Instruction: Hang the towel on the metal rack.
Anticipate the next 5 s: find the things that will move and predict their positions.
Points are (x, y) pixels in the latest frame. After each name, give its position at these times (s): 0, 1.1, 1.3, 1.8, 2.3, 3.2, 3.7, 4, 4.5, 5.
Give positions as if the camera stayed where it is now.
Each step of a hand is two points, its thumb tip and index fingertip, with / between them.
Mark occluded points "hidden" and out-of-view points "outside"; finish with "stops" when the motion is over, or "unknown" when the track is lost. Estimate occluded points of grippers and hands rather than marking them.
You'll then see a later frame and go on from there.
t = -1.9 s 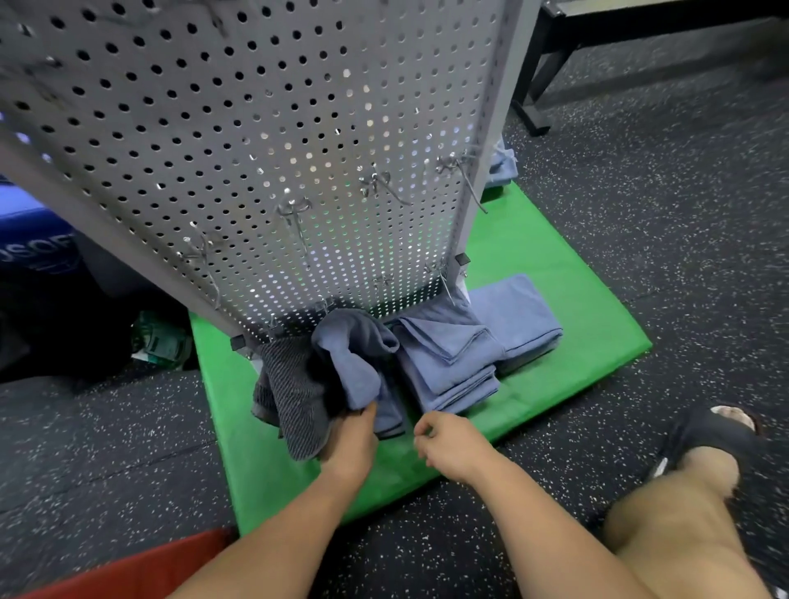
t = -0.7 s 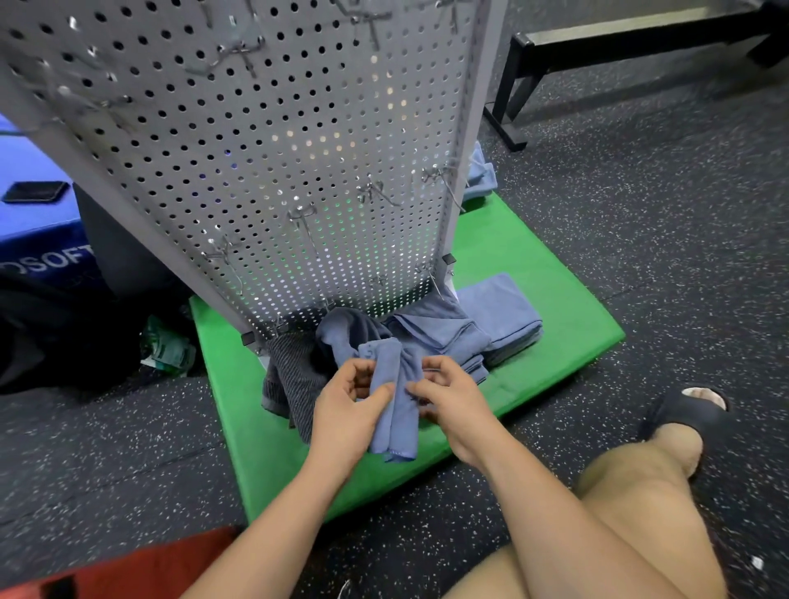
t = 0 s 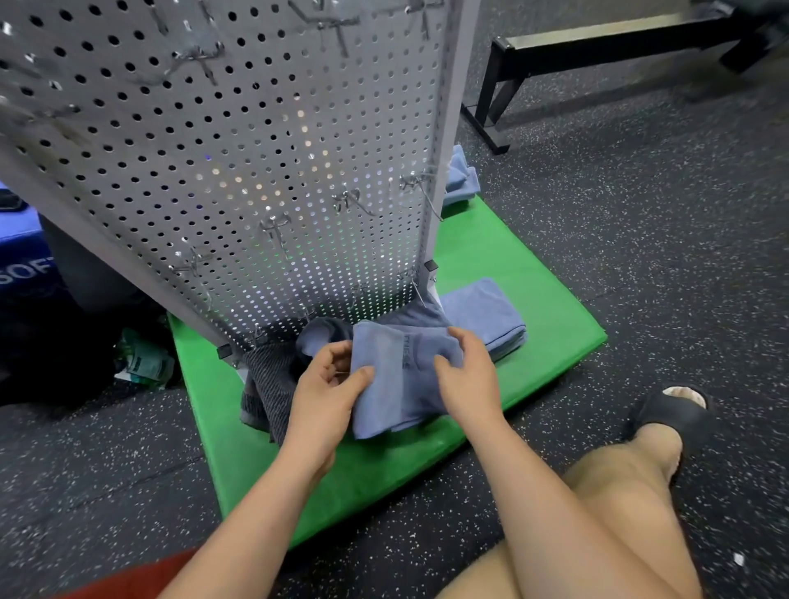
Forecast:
blue microfiber towel: (401, 377) (366, 366) (351, 322) (368, 316) (367, 320) (363, 310) stops
blue microfiber towel: (413, 317) (413, 317) (413, 317) (414, 332) (428, 355) (430, 335) (420, 338) (415, 335) (409, 371) (430, 374)
left hand: (369, 370)/(362, 346) (348, 336)/(345, 335) (330, 291)/(325, 290) (343, 308)/(343, 308) (366, 312)/(346, 309) (441, 376)/(430, 340) (396, 351)/(396, 330) (389, 326)/(392, 306) (408, 354)/(409, 347) (423, 357)/(411, 354)
right hand: (441, 361)/(447, 331) (380, 333)/(374, 329) (365, 296)/(368, 282) (407, 354)/(393, 338) (437, 371)/(468, 366) (425, 348)/(432, 347) (413, 356)/(416, 324) (397, 367)/(413, 324) (426, 364)/(411, 336) (444, 346)/(463, 352)

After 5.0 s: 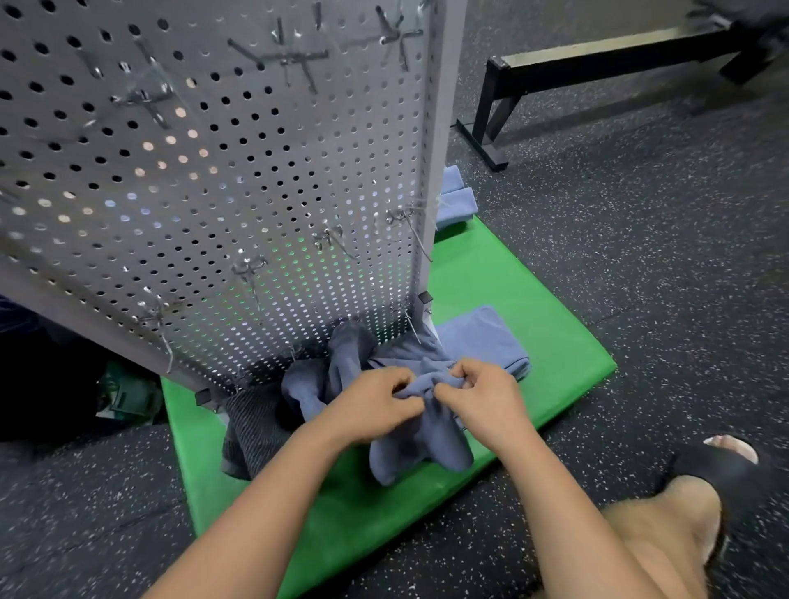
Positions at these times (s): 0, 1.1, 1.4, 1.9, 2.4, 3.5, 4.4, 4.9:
blue microfiber towel: (422, 426) (441, 353) (443, 364) (440, 392) stops
blue microfiber towel: hidden (414, 428) (414, 428) (414, 426) (410, 426) (438, 496) (411, 455) (434, 420)
left hand: (415, 402)/(402, 399) (429, 329)/(404, 326) (415, 326)/(410, 329) (398, 380)/(400, 370) (399, 428)/(397, 416) (428, 455)/(442, 450) (364, 384)/(363, 361) (404, 308)/(397, 339)
right hand: (438, 390)/(459, 396) (457, 391)/(457, 392) (408, 427)/(421, 439) (418, 405)/(425, 418) (417, 421)/(427, 416) (471, 439)/(468, 429) (442, 419)/(435, 413) (485, 421)/(461, 397)

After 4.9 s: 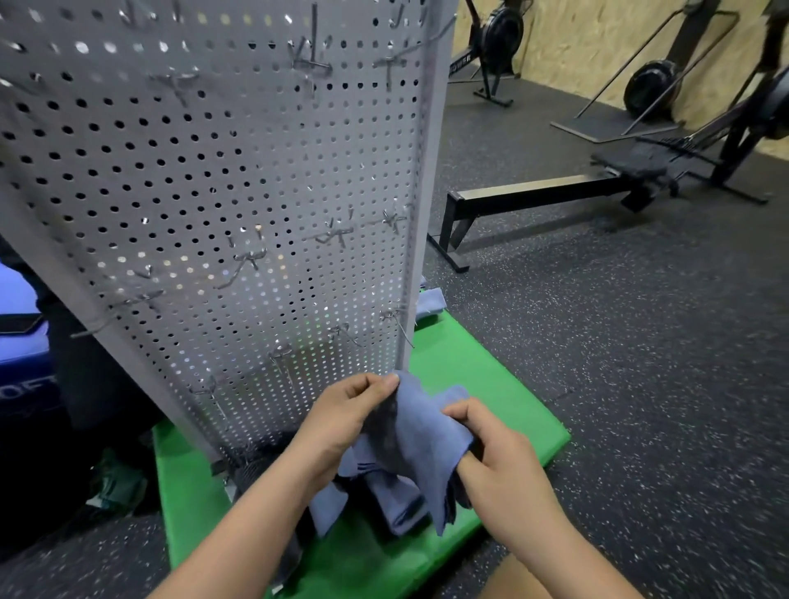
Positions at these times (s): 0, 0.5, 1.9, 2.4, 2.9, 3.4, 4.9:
blue microfiber towel: (422, 445) (419, 376) (405, 359) stops
blue microfiber towel: hidden hidden (405, 503) (413, 480) (418, 516) (383, 427) (353, 377)
left hand: (397, 379)/(393, 401) (396, 319)/(399, 312) (382, 522)/(395, 495) (407, 482)/(411, 471) (396, 481)/(425, 459) (362, 390)/(351, 391) (377, 476)/(376, 470)
right hand: (455, 453)/(438, 435) (457, 375)/(447, 360) (437, 483)/(429, 484) (423, 496)/(417, 461) (419, 489)/(432, 478) (401, 384)/(398, 379) (435, 457)/(424, 449)

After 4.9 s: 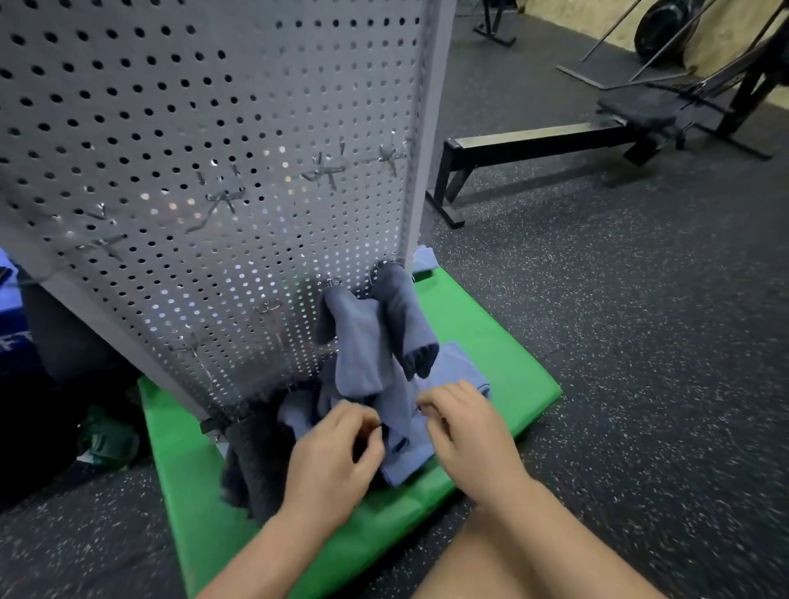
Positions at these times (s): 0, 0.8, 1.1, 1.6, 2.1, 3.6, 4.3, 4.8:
blue microfiber towel: (408, 457) (407, 459) (410, 457) (410, 451) (405, 443) (291, 380) (308, 389) (291, 370)
left hand: (374, 434)/(373, 429) (374, 511)/(382, 477) (377, 512)/(386, 473) (393, 448)/(387, 443) (395, 434)/(396, 429) (265, 344)/(292, 333) (286, 363)/(286, 353) (400, 477)/(402, 466)
right hand: (434, 415)/(422, 407) (439, 435)/(434, 430) (440, 432)/(436, 429) (444, 432)/(441, 432) (427, 448)/(424, 430) (288, 370)/(302, 338) (316, 376)/(308, 350) (455, 438)/(453, 441)

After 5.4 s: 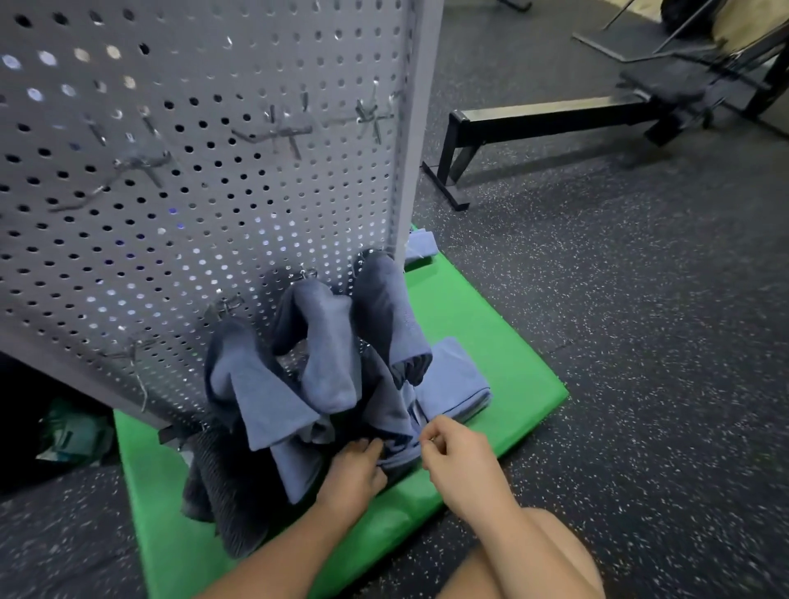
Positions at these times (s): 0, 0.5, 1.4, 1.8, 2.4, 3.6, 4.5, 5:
blue microfiber towel: (399, 455) (381, 481) outside (102, 464) (133, 460) (170, 467) stops
blue microfiber towel: hidden hidden outside outside outside (403, 456) (382, 505) (452, 481)
left hand: (375, 489)/(373, 471) (371, 464)/(376, 449) (123, 519)/(103, 503) (121, 394)/(105, 396) (127, 402)/(128, 395) (386, 484)/(374, 468) (349, 532)/(341, 520) (359, 459)/(394, 428)
right hand: (429, 449)/(425, 452) (395, 479)/(387, 449) (217, 478)/(215, 467) (171, 394)/(169, 370) (175, 477)/(191, 410) (447, 448)/(438, 453) (424, 456)/(430, 470) (450, 413)/(446, 396)

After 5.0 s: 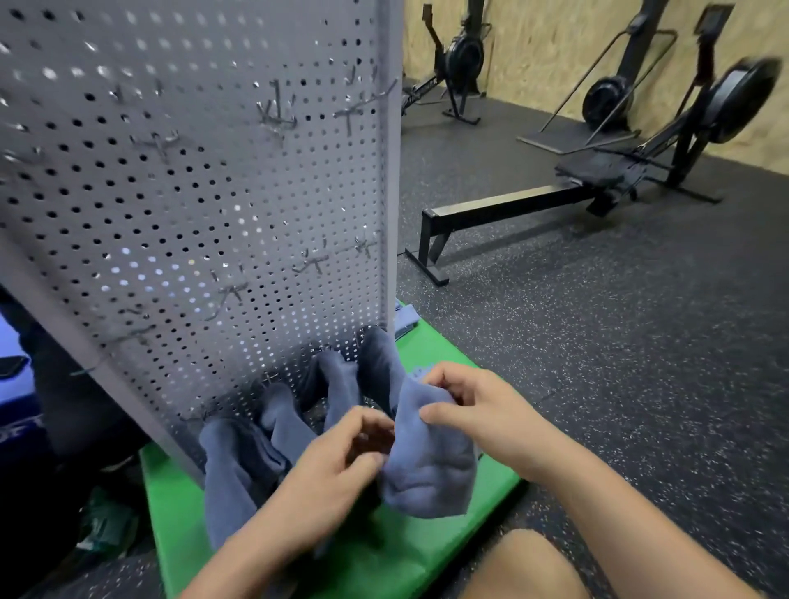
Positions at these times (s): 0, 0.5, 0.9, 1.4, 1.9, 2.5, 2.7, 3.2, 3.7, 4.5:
blue microfiber towel: (428, 451) (409, 312) (358, 295) stops
blue microfiber towel: (447, 433) (447, 433) (447, 433) (447, 433) (447, 433) (452, 424) (459, 422) (480, 431) (490, 446) (451, 487)
left hand: (373, 461)/(393, 436) (368, 272)/(371, 261) (349, 246)/(340, 236) (415, 309)/(417, 305) (455, 456)/(457, 455) (434, 455)/(439, 447) (443, 438)/(443, 430) (473, 464)/(474, 449) (460, 415)/(450, 400) (442, 437)/(449, 421)
right hand: (425, 416)/(422, 406) (410, 265)/(398, 265) (368, 243)/(383, 240) (445, 325)/(440, 329) (492, 462)/(490, 474) (481, 462)/(479, 470) (481, 456)/(480, 466) (488, 431)/(491, 433) (499, 439)/(505, 410) (459, 462)/(464, 390)

